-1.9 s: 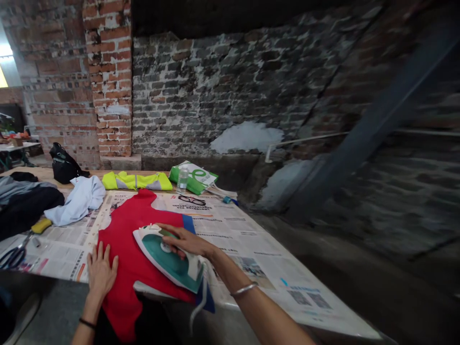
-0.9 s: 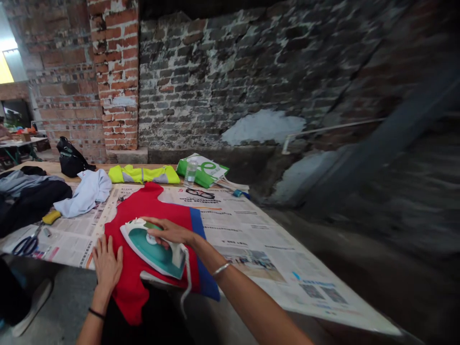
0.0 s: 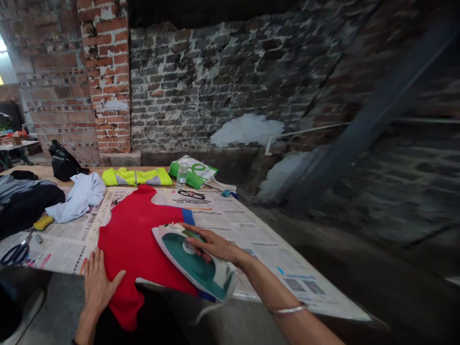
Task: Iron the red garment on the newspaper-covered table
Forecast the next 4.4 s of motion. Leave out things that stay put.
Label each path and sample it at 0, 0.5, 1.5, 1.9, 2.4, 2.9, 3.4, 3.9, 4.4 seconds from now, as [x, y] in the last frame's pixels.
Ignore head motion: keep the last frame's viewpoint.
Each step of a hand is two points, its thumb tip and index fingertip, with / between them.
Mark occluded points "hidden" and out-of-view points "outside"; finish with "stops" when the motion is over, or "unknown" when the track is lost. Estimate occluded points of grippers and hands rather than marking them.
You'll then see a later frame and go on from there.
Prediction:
teal and white iron: [193, 261] [182, 243] [178, 253] [163, 229] [164, 259] [131, 229] [168, 254] [177, 225] [182, 257]
left hand: [118, 269]/[102, 251] [132, 239]/[126, 227] [127, 237]/[120, 226] [126, 236]/[119, 227] [125, 239]/[117, 231] [119, 237]/[113, 229] stops
right hand: [181, 239]/[178, 224] [173, 224]/[171, 213] [165, 233]/[164, 221] [153, 209]/[157, 202] [154, 238]/[150, 226] [124, 212]/[124, 203] [156, 233]/[156, 220] [170, 204]/[173, 197] [171, 234]/[171, 222]

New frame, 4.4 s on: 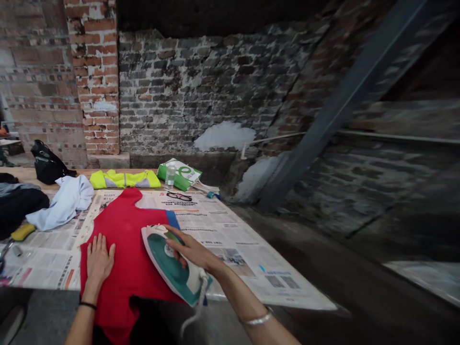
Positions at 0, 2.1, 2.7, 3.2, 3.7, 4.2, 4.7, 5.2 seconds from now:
teal and white iron: [174, 263] [164, 230] [167, 256] [163, 236] [162, 251] [159, 243] [162, 237] [166, 254]
right hand: [163, 239]/[161, 226] [156, 207]/[159, 201] [156, 234]/[155, 221] [154, 213]/[155, 206] [150, 230]/[150, 218] [149, 222]/[150, 212] [152, 216]/[154, 208] [155, 234]/[153, 220]

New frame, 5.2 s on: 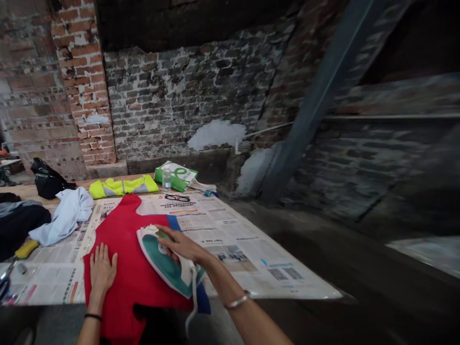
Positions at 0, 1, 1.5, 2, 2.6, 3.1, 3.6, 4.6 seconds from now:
teal and white iron: [168, 260] [164, 259] [160, 236] [165, 263] [162, 234] [167, 259] [166, 234] [161, 237]
right hand: [155, 240]/[153, 226] [150, 239]/[149, 226] [149, 216]/[151, 209] [151, 241]/[151, 228] [151, 212]/[155, 206] [152, 238]/[151, 226] [157, 213]/[159, 205] [149, 215]/[153, 208]

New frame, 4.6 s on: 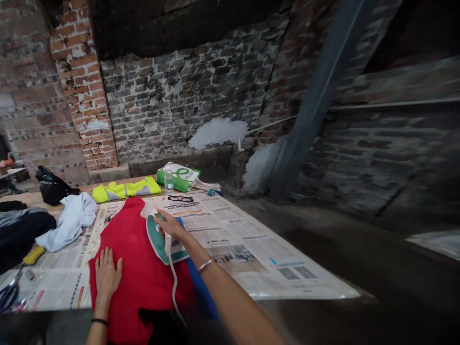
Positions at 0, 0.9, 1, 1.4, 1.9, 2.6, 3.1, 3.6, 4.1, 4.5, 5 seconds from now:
teal and white iron: [165, 240] [166, 238] [167, 243] [169, 269] [166, 242] [167, 255] [172, 256] [169, 241] [174, 262] [169, 244] [171, 258]

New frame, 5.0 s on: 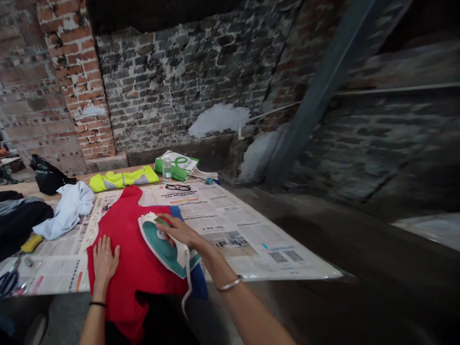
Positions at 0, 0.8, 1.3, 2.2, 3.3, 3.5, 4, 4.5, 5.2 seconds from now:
teal and white iron: [167, 244] [163, 231] [164, 239] [164, 248] [163, 224] [163, 226] [167, 246] [164, 228] [163, 228]
right hand: [154, 224]/[153, 216] [152, 212]/[153, 205] [148, 219]/[150, 211] [148, 228]/[148, 220] [152, 204]/[156, 200] [153, 206]/[154, 201] [152, 225]/[153, 217] [152, 208]/[154, 203] [152, 208]/[154, 202]

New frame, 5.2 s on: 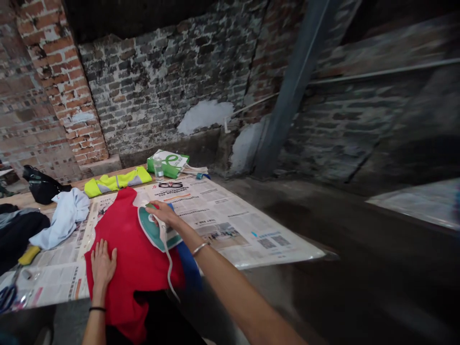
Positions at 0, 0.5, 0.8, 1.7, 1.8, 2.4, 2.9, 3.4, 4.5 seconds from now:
teal and white iron: [158, 228] [160, 241] [159, 234] [159, 239] [158, 234] [158, 236] [156, 229] [156, 238] [159, 245]
right hand: [146, 209]/[148, 203] [146, 224]/[146, 216] [144, 216]/[146, 210] [142, 220]/[145, 214] [143, 215]/[145, 210] [143, 219]/[144, 214] [141, 211]/[144, 206] [141, 220]/[143, 214] [143, 227]/[143, 220]

